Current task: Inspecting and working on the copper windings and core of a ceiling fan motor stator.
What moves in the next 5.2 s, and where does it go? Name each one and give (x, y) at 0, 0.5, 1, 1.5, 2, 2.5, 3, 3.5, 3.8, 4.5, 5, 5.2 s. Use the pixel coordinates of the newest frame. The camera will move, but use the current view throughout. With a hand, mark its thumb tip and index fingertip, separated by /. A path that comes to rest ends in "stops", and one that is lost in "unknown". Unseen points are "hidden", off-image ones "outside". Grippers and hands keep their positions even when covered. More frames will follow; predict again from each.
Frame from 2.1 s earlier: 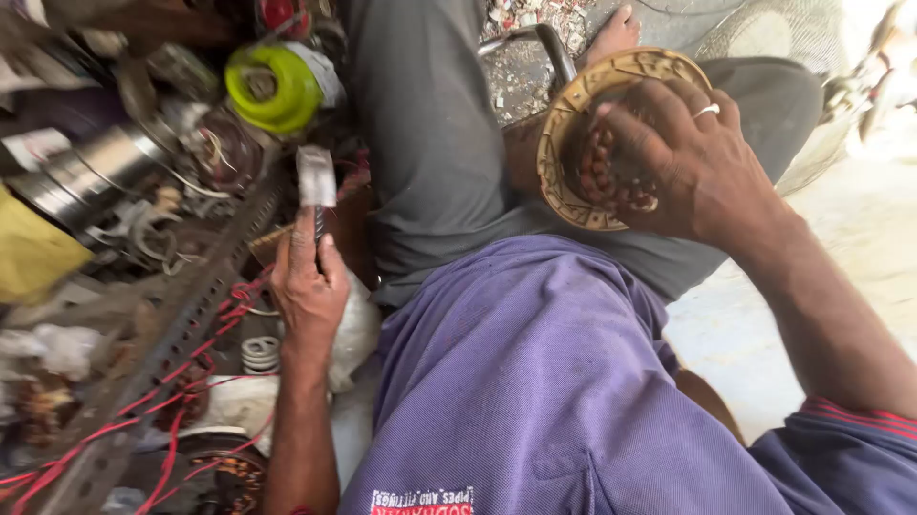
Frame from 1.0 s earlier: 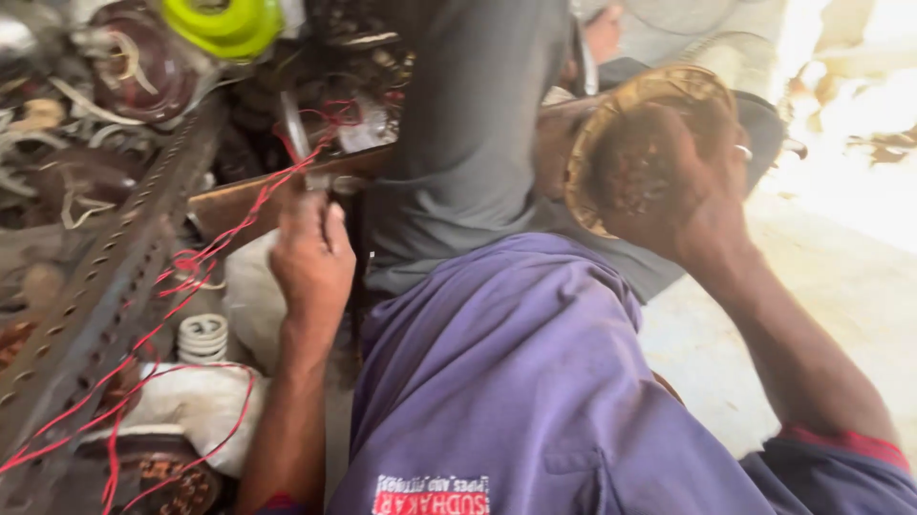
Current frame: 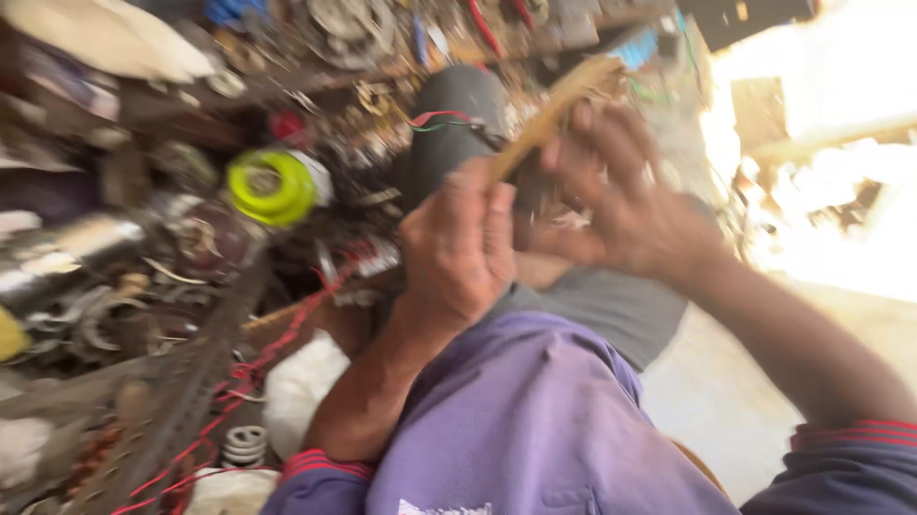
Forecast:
fan motor stator with copper windings in gold housing: (566, 143) (368, 154) (455, 164) (588, 222) (657, 228) (707, 233) (709, 238) (707, 230) (701, 231) (685, 230) (636, 228) (613, 227)
left hand: (514, 185)/(508, 160) (172, 191)/(207, 159) (251, 169)/(282, 150) (494, 169)/(515, 166) (628, 157)/(634, 145) (623, 227)/(638, 216) (598, 225)/(612, 217) (593, 223)/(606, 203) (593, 222)/(604, 210) (584, 213)/(594, 202) (570, 183)/(580, 191) (566, 190)/(569, 187)
right hand: (566, 221)/(520, 215) (588, 223)/(579, 206) (628, 220)/(601, 193) (694, 174)/(629, 191) (699, 210)/(668, 202) (670, 225)/(687, 212) (699, 217)/(693, 210) (709, 209)/(700, 202) (725, 209)/(692, 207) (711, 204)/(682, 198) (670, 207)/(643, 195) (665, 210)/(640, 205)

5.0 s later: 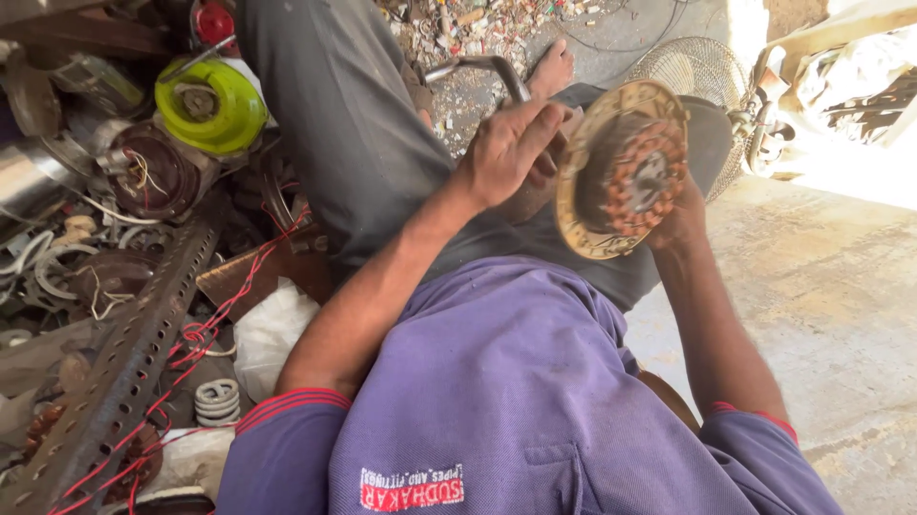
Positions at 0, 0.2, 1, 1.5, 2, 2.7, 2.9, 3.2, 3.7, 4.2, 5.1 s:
fan motor stator with copper windings in gold housing: (628, 172) (601, 170) (576, 186) (571, 194) (572, 200) (565, 204) (571, 200) (590, 194) (589, 198) (583, 200) (573, 207)
left hand: (549, 117)/(563, 128) (544, 127)/(549, 122) (536, 146)/(541, 139) (533, 153)/(542, 149) (530, 161)/(541, 155) (532, 156)/(540, 149) (541, 157)/(543, 151) (556, 162)/(543, 145) (553, 180)/(517, 126) (553, 178)/(532, 134) (547, 178)/(529, 141)
right hand: (670, 145)/(640, 129) (665, 147)/(637, 141) (634, 156)/(597, 161) (626, 158)/(598, 158) (629, 164)/(597, 160) (619, 167)/(587, 167) (625, 164)/(592, 168) (644, 158)/(614, 160) (646, 157)/(615, 156) (638, 158)/(608, 160) (628, 164)/(602, 161)

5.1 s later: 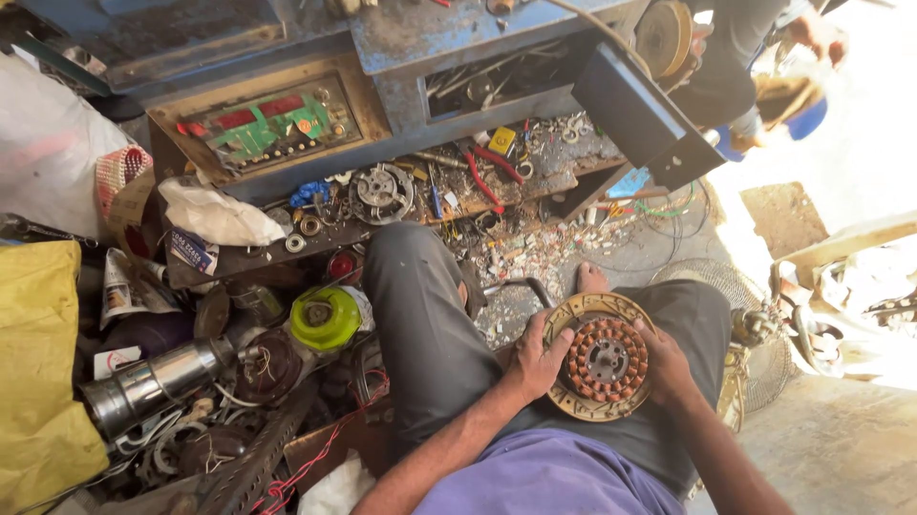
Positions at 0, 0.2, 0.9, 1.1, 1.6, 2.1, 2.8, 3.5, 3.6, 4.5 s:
fan motor stator with copper windings in gold housing: (599, 358) (600, 357) (608, 361) (608, 349) (601, 355) (600, 356) (618, 345) (606, 346) (606, 344) (637, 311)
left hand: (567, 332)/(553, 308) (568, 332)/(555, 311) (555, 329)/(541, 304) (570, 321)/(551, 280) (546, 293)/(539, 275) (560, 270)/(559, 267) (565, 270)/(566, 250) (560, 267)/(563, 259) (552, 271)/(554, 263) (404, 417)/(403, 381)
right hand: (640, 322)/(622, 322) (639, 324)/(622, 322) (647, 326)/(626, 324) (647, 316)/(622, 312) (642, 329)/(626, 325) (643, 322)/(622, 318) (656, 333)/(629, 328) (653, 312)/(630, 312) (652, 311)/(630, 309) (661, 292)/(630, 282)

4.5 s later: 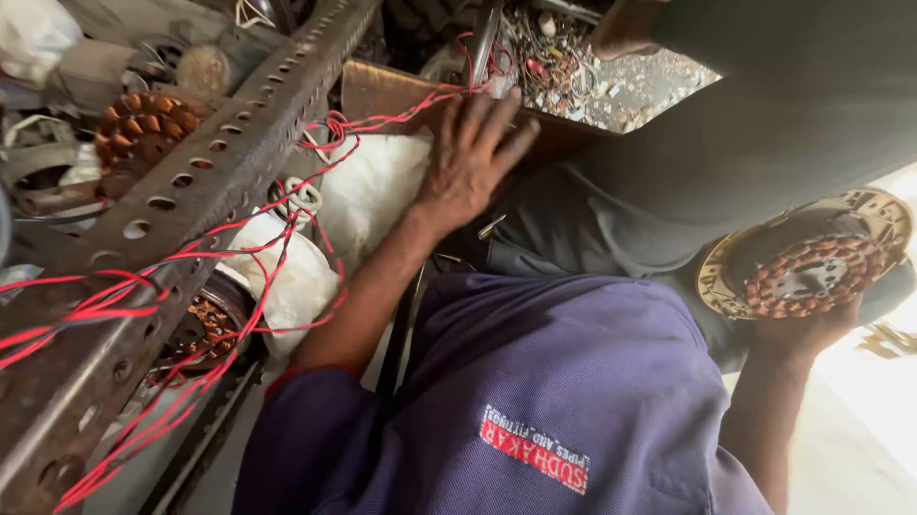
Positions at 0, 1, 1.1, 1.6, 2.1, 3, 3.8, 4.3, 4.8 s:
fan motor stator with copper windings in gold housing: (805, 260) (788, 266) (774, 260) (771, 278) (779, 259) (763, 259) (833, 270) (816, 284) (833, 280)
left hand: (492, 154)/(533, 121) (459, 146)/(473, 110) (453, 148)/(469, 112) (467, 176)/(496, 158) (477, 222)/(494, 179) outside (901, 220)/(885, 212) (889, 221)/(881, 216) (912, 217)/(904, 211)
right hand: (861, 274)/(843, 233) (861, 281)/(846, 257) (865, 282)/(840, 254) (844, 291)/(823, 258) (836, 270)/(826, 233) (789, 263)/(771, 243) unknown

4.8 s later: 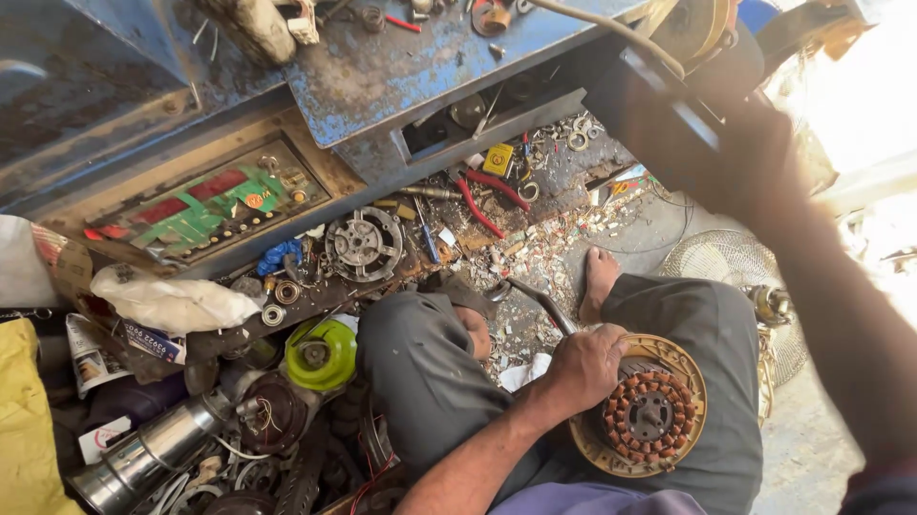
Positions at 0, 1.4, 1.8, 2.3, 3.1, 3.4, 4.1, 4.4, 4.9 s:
fan motor stator with copper windings in gold housing: (640, 408) (653, 420) (654, 405) (664, 392) (661, 389) (650, 392) stops
small steel ball bearing: (272, 315) (272, 315) (272, 315) (272, 315) (686, 448) (718, 440) (713, 441) (714, 443) hidden
left hand: (625, 343)/(625, 336) (652, 361)/(637, 350) (625, 354)/(613, 343) (294, 339)/(279, 339) (669, 454)/(673, 424) (690, 447)/(724, 422) (686, 449)/(723, 422) (686, 447)/(726, 424) (696, 451)/(738, 423)
right hand: (647, 154)/(648, 118) (685, 374)/(651, 366) (687, 355)/(660, 356) (703, 348)/(672, 345) (705, 347)/(669, 336) (690, 351)/(662, 344) stops

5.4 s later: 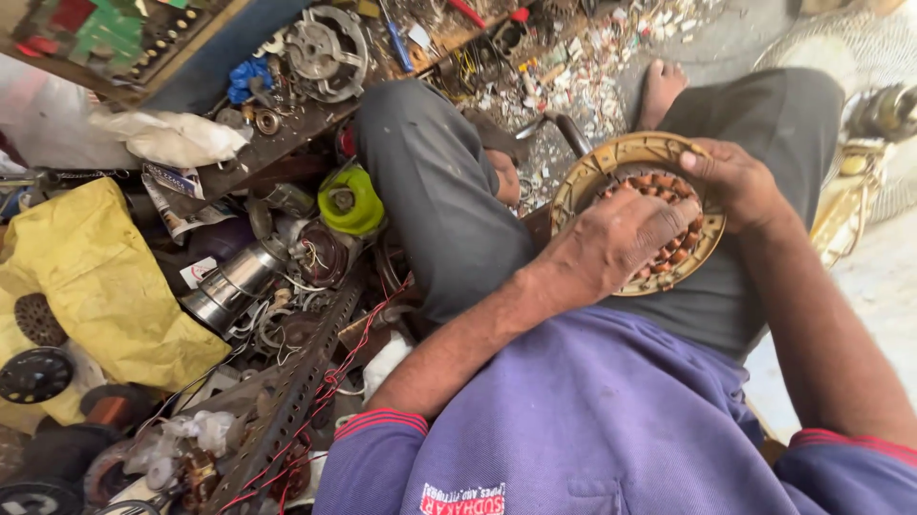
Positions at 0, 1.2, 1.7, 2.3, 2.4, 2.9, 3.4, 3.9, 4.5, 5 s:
fan motor stator with copper windings in gold housing: (639, 213) (630, 213) (637, 209) (640, 212) (624, 214) (629, 206) (626, 195) (627, 215) (625, 225) (625, 225)
left hand: (658, 244)/(696, 207) (505, 183)/(457, 131) (275, 152)/(224, 148) (490, 190)/(470, 173) (568, 185)/(547, 149) (584, 175)/(602, 177) (584, 162)/(603, 165) (562, 162)/(577, 167) (477, 163)/(499, 130) (425, 157)/(470, 108)
right hand: (687, 157)/(657, 155) (680, 152)/(649, 151) (692, 145)/(665, 144) (691, 148)/(670, 147) (690, 147)/(674, 149) (690, 147)/(660, 161) (705, 155)/(717, 126) (717, 164)/(714, 139) (778, 145)/(749, 124) (753, 153)/(734, 135)

